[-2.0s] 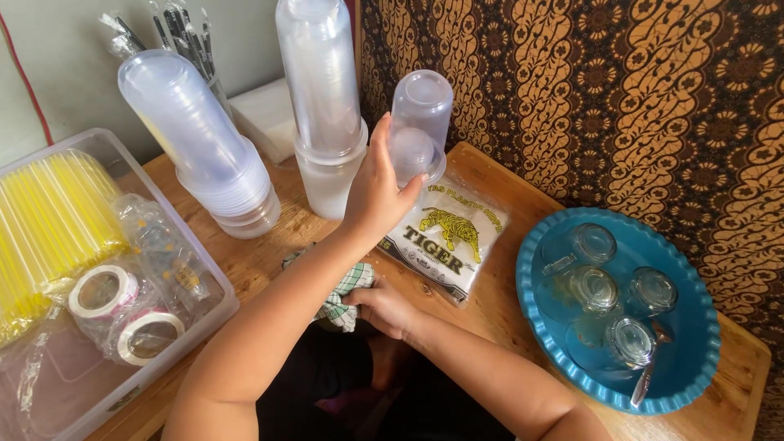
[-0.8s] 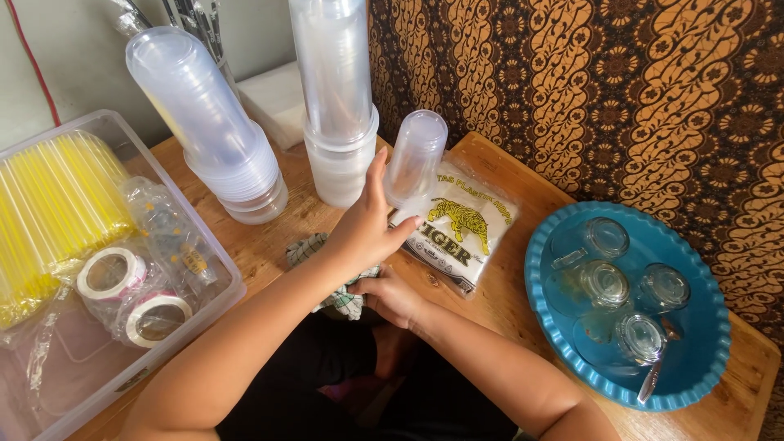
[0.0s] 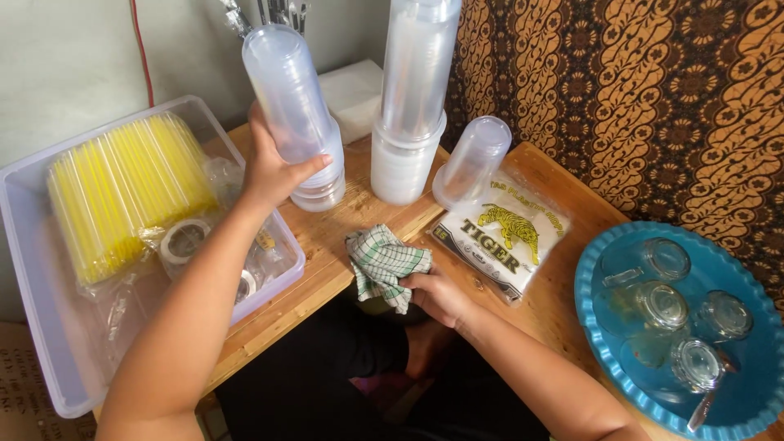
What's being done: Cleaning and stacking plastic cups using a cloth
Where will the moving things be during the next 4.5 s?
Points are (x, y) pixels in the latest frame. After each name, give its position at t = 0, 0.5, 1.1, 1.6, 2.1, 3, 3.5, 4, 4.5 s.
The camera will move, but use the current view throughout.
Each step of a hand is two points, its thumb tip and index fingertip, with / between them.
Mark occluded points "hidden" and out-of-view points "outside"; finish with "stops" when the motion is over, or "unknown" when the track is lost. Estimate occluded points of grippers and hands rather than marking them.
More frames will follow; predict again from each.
green checkered cloth: (385, 265) (385, 265) (384, 265) (389, 256) (400, 248) (392, 249) (384, 248) (377, 242) (383, 246)
clear plastic cup: (288, 92) (286, 84) (259, 50) (239, 95) (382, 210) (403, 257) (393, 256) (393, 260) (392, 252)
left hand: (330, 160)/(263, 96) (325, 156)/(262, 94) (319, 132)/(237, 72) (358, 172)/(226, 100) (417, 274)/(375, 207) (425, 311)/(423, 257) (381, 250)/(380, 227) (386, 256)/(380, 233) (387, 252)/(389, 231)
right hand: (398, 283)/(393, 258) (399, 282)/(393, 262) (402, 284)/(392, 255) (408, 274)/(405, 235) (416, 268)/(412, 239) (416, 300)/(403, 275) (408, 279)/(403, 244) (400, 287)/(385, 251) (398, 286)/(400, 244)

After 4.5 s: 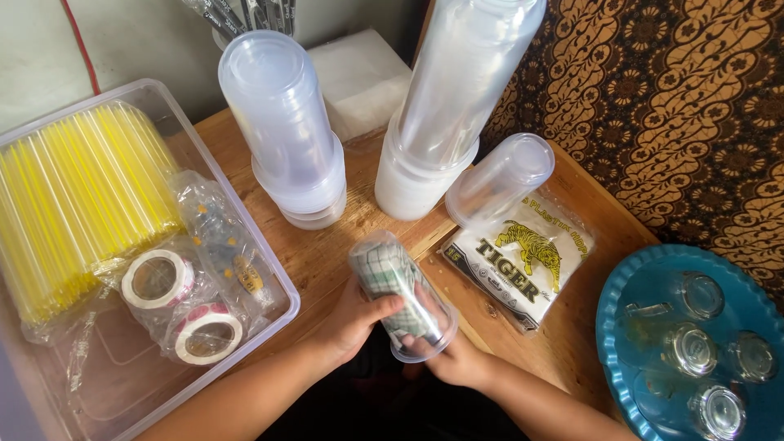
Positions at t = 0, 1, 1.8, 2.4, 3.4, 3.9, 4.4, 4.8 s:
green checkered cloth: (392, 287) (396, 287) (391, 290) (395, 299) (395, 290) (399, 307) (403, 316) (413, 316)
left hand: (400, 303)/(398, 264) (414, 312)/(393, 258) (415, 315)/(385, 255) (409, 311)/(385, 250) (420, 336)/(387, 267) (408, 335)/(363, 254) (415, 342)/(403, 281) (407, 344)/(374, 252)
right hand: (409, 338)/(412, 283) (397, 360)/(411, 285) (387, 371)/(383, 308) (413, 372)/(413, 285) (394, 357)/(402, 317) (427, 371)/(410, 310) (428, 373)/(398, 307) (438, 349)/(409, 335)

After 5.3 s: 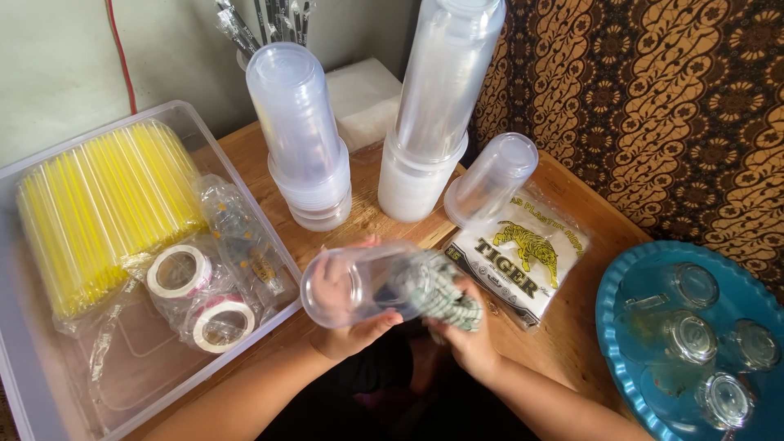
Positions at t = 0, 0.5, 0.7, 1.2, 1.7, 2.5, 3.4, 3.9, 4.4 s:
green checkered cloth: (437, 292) (446, 287) (442, 277) (416, 286) (407, 302) (408, 309) (406, 289) stops
clear plastic cup: (361, 285) (378, 281) (385, 284) (383, 297) (518, 194) (494, 177) stops
left hand: (394, 320)/(329, 249) (404, 323)/(363, 237) (409, 328)/(368, 238) (412, 345)/(373, 253) (551, 251)/(511, 160) (551, 186)/(513, 117) (327, 176)/(256, 105) (328, 183)/(262, 109) (322, 170)/(250, 100)
right hand: (428, 324)/(447, 295) (434, 315)/(460, 284) (418, 309)/(442, 272) (409, 302)/(414, 278) (442, 281)/(417, 271) (427, 286)/(407, 272) (431, 291)/(424, 279) stops

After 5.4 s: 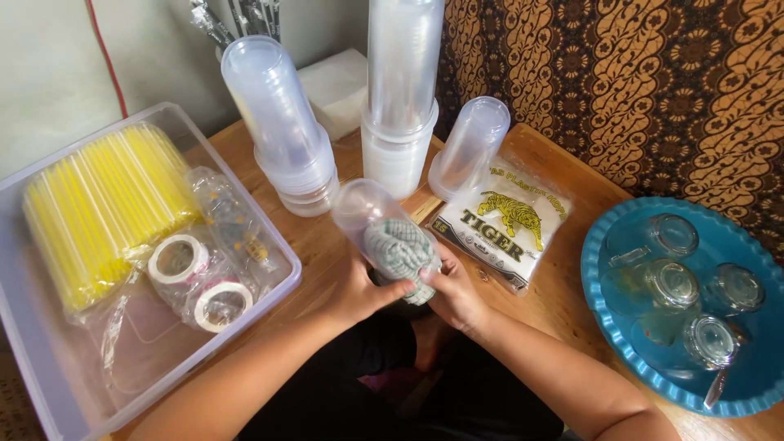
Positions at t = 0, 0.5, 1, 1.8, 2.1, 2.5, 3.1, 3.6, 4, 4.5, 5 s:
green checkered cloth: (402, 255) (388, 248) (390, 247) (389, 260) (388, 269) (383, 261) (386, 258) (391, 267) (403, 256) (386, 255) (396, 266)
clear plastic cup: (380, 230) (402, 256) (397, 252) (400, 270) (396, 275) (399, 274) (402, 272) (405, 276) (412, 257) (402, 264) (405, 264)
left hand: (418, 290)/(382, 232) (419, 305)/(400, 244) (385, 264)/(383, 223) (380, 264)/(374, 235) (385, 267)/(375, 226) (392, 275)/(371, 229) (397, 273)/(381, 231) (402, 291)/(403, 260) (403, 291)/(393, 237) (406, 290)/(394, 247) (410, 303)/(408, 256)
right hand: (420, 271)/(414, 240) (402, 321)/(413, 270) (412, 304)/(401, 232) (386, 334)/(399, 247) (400, 346)/(402, 260) (382, 332)/(390, 257) (383, 326)/(396, 262) (394, 343)/(402, 267) (393, 325)/(397, 271) (384, 327)/(396, 261) (393, 327)/(408, 257)

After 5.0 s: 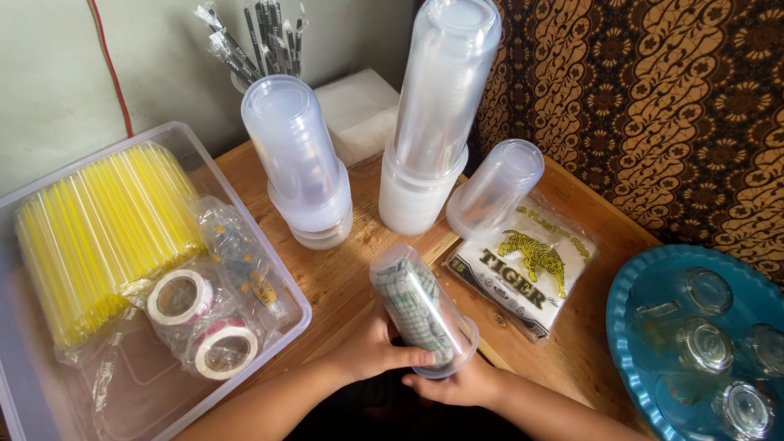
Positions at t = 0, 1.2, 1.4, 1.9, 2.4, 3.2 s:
green checkered cloth: (414, 310) (437, 294) (427, 309) (425, 304) (413, 310) (408, 307)
clear plastic cup: (424, 310) (443, 290) (428, 306) (432, 302) (425, 311) (424, 316)
left hand: (430, 357)/(426, 299) (437, 349)/(419, 284) (434, 355)/(418, 284) (432, 352)/(411, 279) (433, 356)/(420, 295) (432, 356)/(436, 309)
right hand: (408, 377)/(427, 301) (426, 355)/(457, 282) (420, 377)/(447, 298) (421, 371)/(437, 297) (413, 384)/(434, 307) (408, 376)/(430, 327)

